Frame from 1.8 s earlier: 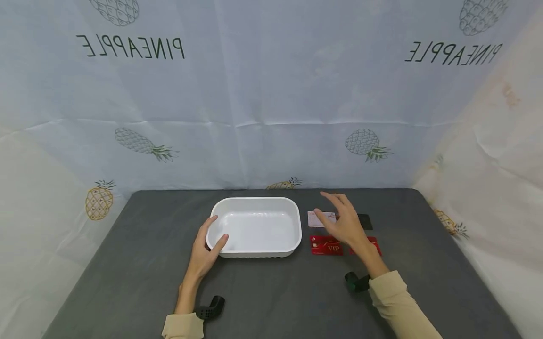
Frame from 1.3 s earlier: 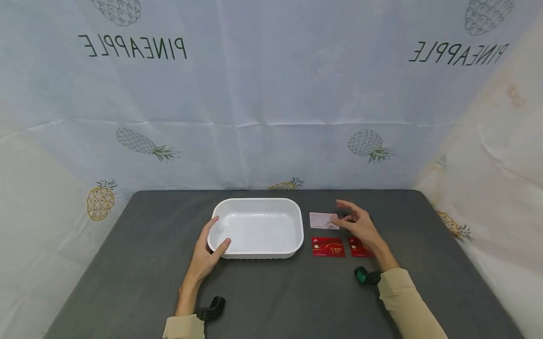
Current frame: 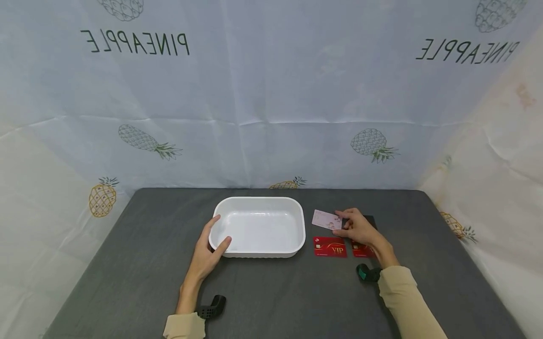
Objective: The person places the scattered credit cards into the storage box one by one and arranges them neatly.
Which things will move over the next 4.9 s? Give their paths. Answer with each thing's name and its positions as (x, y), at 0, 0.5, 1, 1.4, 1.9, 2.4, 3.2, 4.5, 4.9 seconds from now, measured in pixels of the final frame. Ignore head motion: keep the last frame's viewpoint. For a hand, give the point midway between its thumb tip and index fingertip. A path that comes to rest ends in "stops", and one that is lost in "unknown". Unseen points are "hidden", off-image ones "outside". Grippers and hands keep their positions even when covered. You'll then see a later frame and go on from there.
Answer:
pale pink card: (327, 220) (326, 221) (326, 222) (326, 220) (322, 211) (320, 205) (284, 200) (242, 215) (238, 218)
right hand: (336, 223) (333, 225) (334, 225) (333, 224) (329, 216) (328, 210) (291, 203) (245, 218) (243, 220)

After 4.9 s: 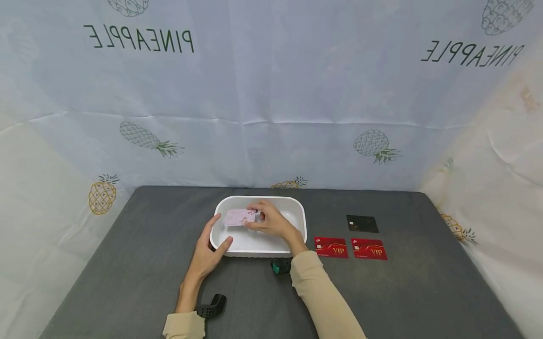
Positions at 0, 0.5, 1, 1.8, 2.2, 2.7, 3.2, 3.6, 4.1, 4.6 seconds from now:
right hand: (244, 220) (244, 222) (244, 226) (244, 225) (245, 225) (245, 225) (244, 223) (244, 218) (258, 216) (279, 218)

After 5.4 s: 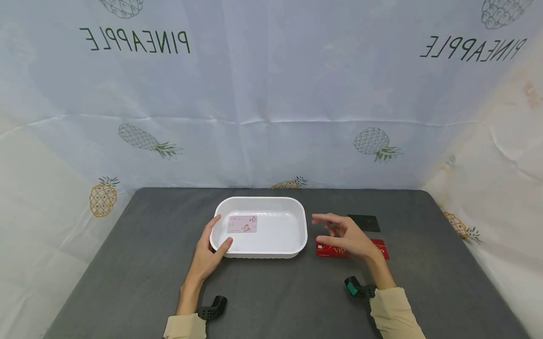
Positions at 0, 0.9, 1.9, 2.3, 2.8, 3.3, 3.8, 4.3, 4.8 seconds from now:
red VIP card: (332, 250) (332, 250) (332, 248) (333, 249) (332, 250) (334, 248) (333, 237) (322, 222) (302, 216)
right hand: (318, 231) (346, 247) (342, 251) (342, 252) (341, 251) (341, 250) (342, 240) (331, 225) (310, 219)

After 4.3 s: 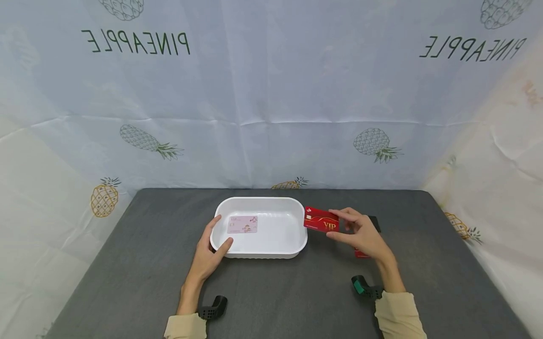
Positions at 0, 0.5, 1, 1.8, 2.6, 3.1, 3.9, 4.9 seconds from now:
red VIP card: (322, 220) (302, 215) (282, 216) (272, 221) (275, 223) stops
right hand: (331, 225) (311, 218) (290, 219) (279, 222) (281, 224) (281, 226) (282, 226) (276, 221)

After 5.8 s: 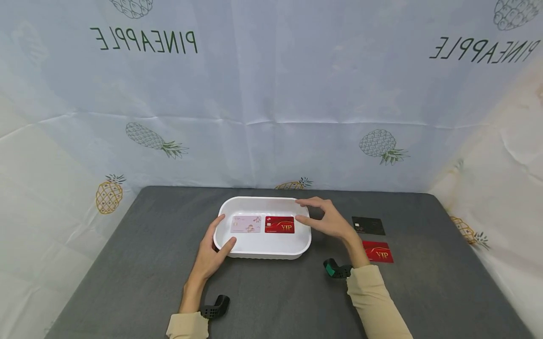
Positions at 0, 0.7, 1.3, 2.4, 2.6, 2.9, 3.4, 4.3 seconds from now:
black card: (368, 226) (368, 226) (368, 226) (367, 226) (368, 225) (368, 225) (369, 225) (364, 215)
right hand: (298, 213) (331, 215) (364, 223) (377, 229) (378, 229) (378, 231) (379, 231) (373, 221)

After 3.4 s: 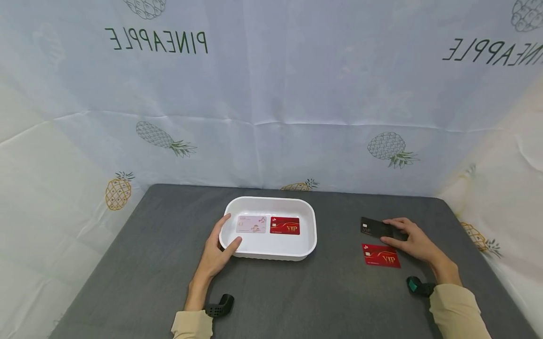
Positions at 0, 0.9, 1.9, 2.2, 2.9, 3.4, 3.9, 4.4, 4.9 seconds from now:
black card: (377, 228) (372, 218) (343, 206) (330, 202) (284, 206) (263, 211) (251, 225) (249, 236) (250, 242)
right hand: (386, 235) (381, 225) (350, 210) (336, 208) (291, 210) (270, 216) (256, 228) (252, 239) (253, 245)

